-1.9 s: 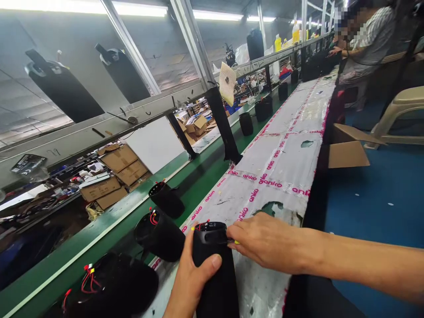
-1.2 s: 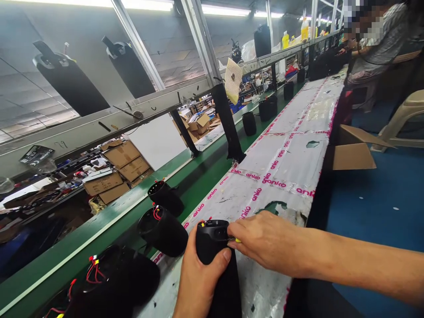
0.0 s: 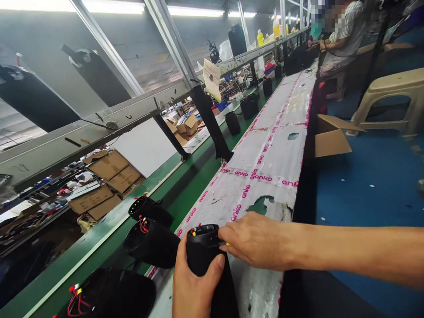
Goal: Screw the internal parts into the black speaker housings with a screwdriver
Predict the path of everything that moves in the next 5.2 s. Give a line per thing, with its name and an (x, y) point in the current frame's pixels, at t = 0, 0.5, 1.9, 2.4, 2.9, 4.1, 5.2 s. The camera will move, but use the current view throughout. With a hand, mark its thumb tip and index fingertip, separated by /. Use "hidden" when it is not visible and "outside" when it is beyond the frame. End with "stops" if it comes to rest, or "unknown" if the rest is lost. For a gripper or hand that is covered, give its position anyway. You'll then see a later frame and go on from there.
yellow and black hand tool: (226, 244) (226, 226) (133, 217) (146, 204) (210, 193) (230, 228) (231, 227)
black speaker housing with wires: (211, 269) (209, 269) hidden outside stops
black speaker housing with wires: (151, 210) (151, 210) (128, 230) (140, 217) (193, 242) (218, 264) (217, 265)
right hand: (222, 244)/(225, 238) (214, 238)/(207, 221) (133, 229)/(135, 222) (145, 215)/(146, 207) (206, 212)/(214, 204) (246, 219)/(239, 230) (231, 229)/(238, 228)

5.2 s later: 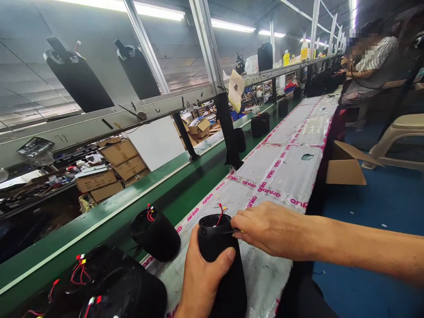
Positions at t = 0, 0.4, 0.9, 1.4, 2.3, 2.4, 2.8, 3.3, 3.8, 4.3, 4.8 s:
yellow and black hand tool: (237, 231) (236, 232) (239, 232) (238, 231) (233, 231) (233, 231) (236, 233) (247, 230) (280, 230) (253, 243) (249, 245)
black speaker housing with wires: (222, 263) (222, 263) (222, 264) (223, 263) (223, 261) (223, 261) (225, 261) (229, 262) (223, 272) (229, 268) (231, 268)
left hand: (233, 245)/(214, 221) (234, 243)/(215, 221) (236, 244)/(216, 222) (234, 244)/(215, 220) (232, 241)/(213, 222) (232, 241)/(212, 223) (238, 243)/(214, 223) (237, 241)/(224, 221) (230, 239)/(212, 222) (240, 242)/(222, 223) (244, 243)/(225, 222)
right hand: (236, 234)/(242, 234) (237, 234)/(242, 233) (238, 235)/(243, 235) (240, 235)/(244, 235) (250, 229)/(242, 233) (251, 229)/(242, 233) (252, 227)/(248, 234) (247, 232)/(250, 233) (276, 233)/(262, 222) (255, 245)/(256, 246) (264, 244)/(259, 248)

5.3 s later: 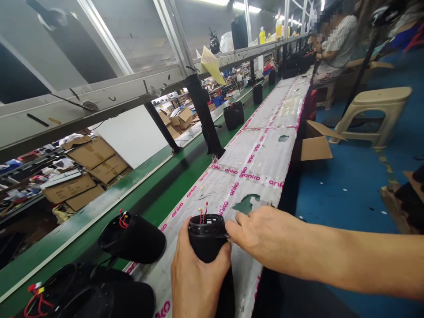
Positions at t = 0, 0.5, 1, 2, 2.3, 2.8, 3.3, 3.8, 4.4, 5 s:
left hand: (224, 236)/(200, 217) (212, 239)/(197, 217) (216, 242)/(197, 218) (217, 240)/(192, 217) (205, 239)/(195, 216) (214, 244)/(192, 216) (214, 242)/(190, 216) (216, 241)/(190, 216) (210, 239)/(194, 217) (215, 244)/(190, 219)
right hand: (251, 235)/(240, 240) (222, 234)/(222, 229) (227, 236)/(230, 237) (234, 231)/(234, 234) (225, 239)/(224, 232) (224, 240)/(229, 239) (238, 235)/(232, 241) (232, 236)/(230, 237) (222, 231)/(226, 227) (224, 236)/(227, 235)

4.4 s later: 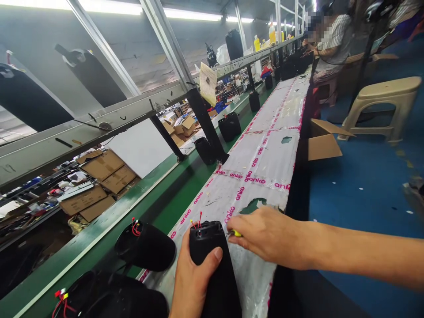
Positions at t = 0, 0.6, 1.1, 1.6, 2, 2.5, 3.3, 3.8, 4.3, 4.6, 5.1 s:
yellow and black hand tool: (235, 233) (229, 239) (231, 239) (233, 237) (229, 241) (231, 241) (228, 240) (229, 240) (238, 242) (238, 243) (231, 241)
right hand: (230, 234)/(233, 230) (232, 240)/(235, 238) (239, 240)/(238, 240) (229, 239)/(233, 235) (232, 240)/(235, 242) (237, 239)/(237, 242) (245, 240)/(240, 243) (248, 240)/(240, 244) (234, 244)/(237, 240) (235, 248)/(235, 243) (228, 246)/(233, 244)

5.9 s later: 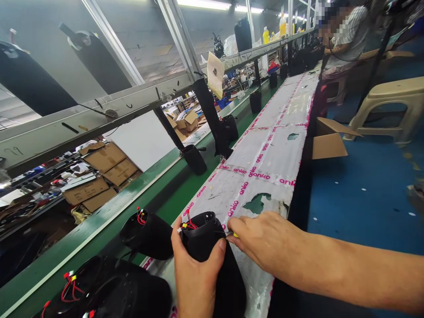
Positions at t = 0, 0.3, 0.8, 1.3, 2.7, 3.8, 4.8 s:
black speaker housing with wires: (215, 262) (215, 262) (217, 262) (219, 261) (218, 263) (208, 250) (203, 247)
left hand: (219, 234)/(182, 217) (220, 234)/(182, 216) (212, 230)/(186, 218) (215, 232)/(194, 228) (213, 239)/(199, 217) (213, 245)/(194, 222) (195, 239)/(190, 217)
right hand: (234, 238)/(239, 240) (242, 236)/(238, 240) (231, 232)/(234, 235) (230, 232)/(231, 233) (232, 227)/(235, 227) (220, 265)/(211, 221) (213, 253)/(209, 221)

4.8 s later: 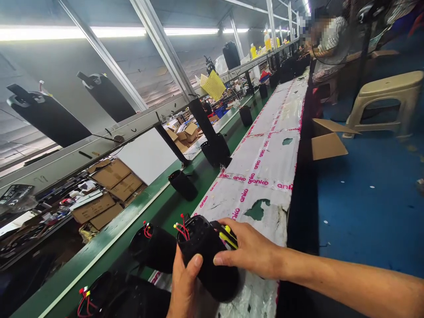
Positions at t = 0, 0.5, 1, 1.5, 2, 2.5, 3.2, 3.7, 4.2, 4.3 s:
yellow and black hand tool: (228, 238) (234, 240) (234, 243) (223, 220) (170, 191) (198, 182) (240, 219) (241, 228) stops
black speaker housing with wires: (207, 257) (203, 256) (203, 262) (194, 249) (168, 262) (175, 254) stops
black speaker housing with wires: (183, 185) (183, 185) (183, 185) (183, 185) (163, 206) (182, 204) (192, 281) (200, 269) (209, 263) (212, 259)
left hand: (198, 249)/(194, 228) (205, 238)/(192, 228) (209, 243)/(175, 226) (199, 248)/(181, 233) (191, 252)/(196, 235) (228, 261)/(231, 240) (217, 248)/(214, 227) (223, 247)/(219, 225) (228, 248)/(212, 228) (230, 248)/(211, 228)
right hand: (216, 262)/(211, 231) (222, 255)/(218, 242) (222, 259)/(216, 244) (195, 212)/(199, 210) (170, 199)/(168, 191) (200, 193)/(196, 186) (233, 226)/(233, 222) (239, 234)/(242, 231) (240, 235)/(246, 230) (240, 236)/(246, 229)

